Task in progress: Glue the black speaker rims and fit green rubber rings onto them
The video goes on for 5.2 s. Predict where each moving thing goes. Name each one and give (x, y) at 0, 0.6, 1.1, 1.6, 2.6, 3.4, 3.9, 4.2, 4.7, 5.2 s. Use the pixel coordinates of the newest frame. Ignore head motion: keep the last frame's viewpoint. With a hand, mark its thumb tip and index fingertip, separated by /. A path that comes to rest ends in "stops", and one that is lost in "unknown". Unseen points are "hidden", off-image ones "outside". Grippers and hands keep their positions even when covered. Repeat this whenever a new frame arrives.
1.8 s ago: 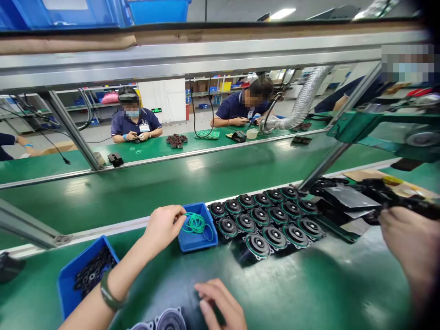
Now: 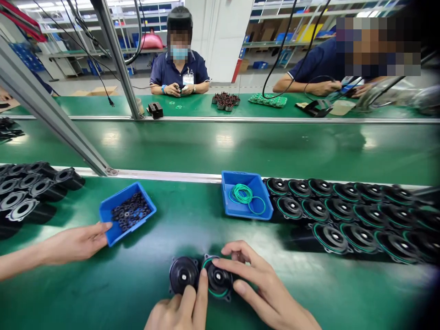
black round speaker: (218, 277) (218, 277) (218, 277) (218, 277) (218, 277) (218, 277) (218, 277) (218, 277) (210, 277) (209, 269)
green rubber ring: (217, 277) (216, 279) (217, 283) (208, 279) (208, 279) (208, 279) (208, 279) (208, 279) (208, 287) (208, 275)
green rubber ring: hidden hidden hidden hidden (181, 278) (180, 285) (179, 286) (178, 289) (178, 286) (181, 278)
left hand: (117, 235)/(127, 231) (209, 294)/(204, 274) (207, 295)/(203, 277) outside/(197, 301) (173, 298)/(175, 280) (169, 302)/(177, 294) (167, 305)/(176, 297) (164, 312)/(177, 302) (161, 317)/(177, 303) (175, 295)/(178, 263)
right hand: (234, 282)/(214, 263) (231, 288)/(218, 270) (236, 307)/(226, 303) outside (187, 296)/(184, 272) (192, 296)/(189, 293) (193, 297)/(191, 297) (192, 305)/(189, 303) (199, 322)/(186, 307) (196, 289)/(204, 261)

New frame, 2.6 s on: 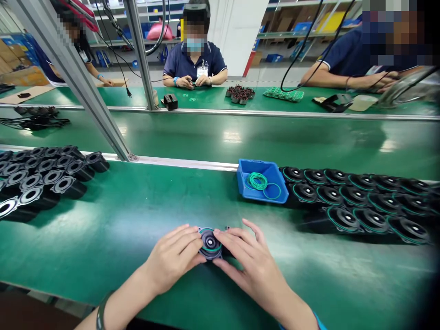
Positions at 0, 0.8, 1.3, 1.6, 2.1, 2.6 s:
green rubber ring: (210, 241) (209, 247) (209, 248) (208, 250) (208, 248) (208, 244)
left hand: (206, 256)/(205, 243) (202, 259)/(206, 255) (200, 260)/(205, 257) (199, 265)/(207, 260) (194, 270)/(207, 262) (202, 258)/(206, 231)
right hand: (217, 255)/(213, 237) (222, 254)/(218, 253) (222, 257)/(219, 258) (221, 263)/(218, 262) (227, 275)/(216, 264) (220, 255)/(231, 229)

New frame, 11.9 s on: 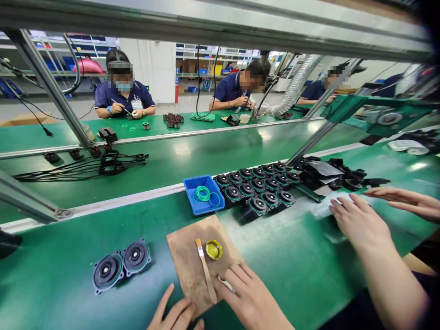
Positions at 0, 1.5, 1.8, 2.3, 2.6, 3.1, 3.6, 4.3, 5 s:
black round speaker: (136, 257) (138, 260) (132, 267) outside outside outside (128, 325) (138, 286) (138, 286)
black round speaker: (108, 271) (108, 271) (108, 271) (108, 271) (108, 271) (108, 271) (120, 327) (106, 302) (109, 304)
green rubber ring: (137, 257) hidden (131, 267) outside outside outside hidden hidden hidden
wooden-handled glue brush: (206, 270) (275, 241) (254, 281) (217, 277) (188, 261) (170, 220) (153, 228) (150, 227) (173, 229)
stained brown paper sheet: (205, 261) (190, 285) (190, 285) (190, 285) (157, 248) (144, 225) stops
yellow glue cap: (214, 249) (197, 273) (197, 273) (197, 273) (161, 240) (146, 219) stops
small white cap: (225, 284) (204, 320) (204, 320) (204, 320) (160, 272) (146, 243) stops
left hand: (194, 326)/(200, 319) (149, 286)/(145, 249) (131, 282)/(140, 252) (122, 275)/(140, 259) (121, 250)/(140, 240) (84, 285)/(90, 243) outside/(132, 305) (120, 260)/(121, 254) (112, 327)/(110, 292)
right hand: (223, 285)/(215, 286) (287, 233)/(274, 232) (264, 279)/(250, 271) (225, 271)/(218, 263) (193, 250)/(188, 244) (172, 212)/(177, 218) (152, 225)/(153, 223) (149, 225)/(148, 224) (175, 226)/(177, 229)

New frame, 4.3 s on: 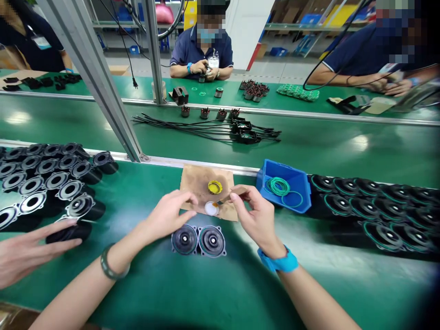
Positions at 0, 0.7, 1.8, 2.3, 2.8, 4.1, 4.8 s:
black round speaker: (184, 239) (187, 242) (194, 245) hidden hidden (193, 243) (194, 242)
wooden-handled glue brush: (230, 197) (273, 212) (268, 250) (260, 234) (270, 245) (231, 211) (248, 195)
left hand: (195, 212)/(198, 208) (195, 261)/(197, 236) (208, 255)/(209, 229) (205, 252)/(210, 223) (206, 250)/(209, 222) (203, 252)/(204, 206) (202, 255)/(202, 206)
right hand: (232, 194)/(231, 194) (283, 210)/(281, 214) (274, 249)/(273, 248) (264, 233)/(264, 231) (273, 244)/(276, 244) (235, 208)/(232, 215) (255, 187)/(250, 191)

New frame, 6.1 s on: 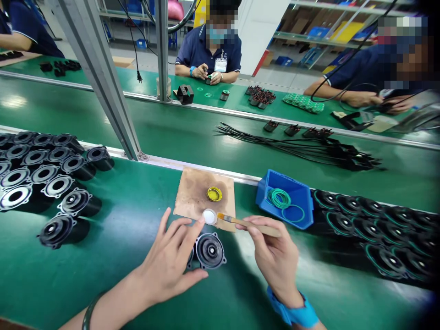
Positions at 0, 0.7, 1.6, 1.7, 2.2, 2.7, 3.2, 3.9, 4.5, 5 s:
black round speaker: (210, 250) (214, 251) (214, 250) (214, 250) (216, 253) (216, 253) (215, 254) (216, 256) stops
wooden-handled glue brush: (249, 225) (253, 225) (268, 260) (269, 263) (273, 280) (273, 289) (274, 293) (275, 288) (273, 282) (272, 306)
left hand: (202, 267)/(203, 220) (196, 257)/(222, 211) (198, 256)/(224, 213) (201, 256)/(223, 213) (207, 260)/(221, 218) (200, 260)/(221, 220) (206, 272)/(219, 218) (201, 255)/(232, 223) (200, 255)/(233, 223) (208, 267)/(225, 224)
right hand: (251, 227)/(254, 226) (260, 226)/(260, 225) (279, 260)/(275, 262) (278, 264)/(275, 264) (280, 281)/(279, 281) (275, 290)/(278, 291) (273, 291)/(277, 293) (275, 284)/(278, 288) (273, 280)/(275, 283) (268, 301)/(272, 308)

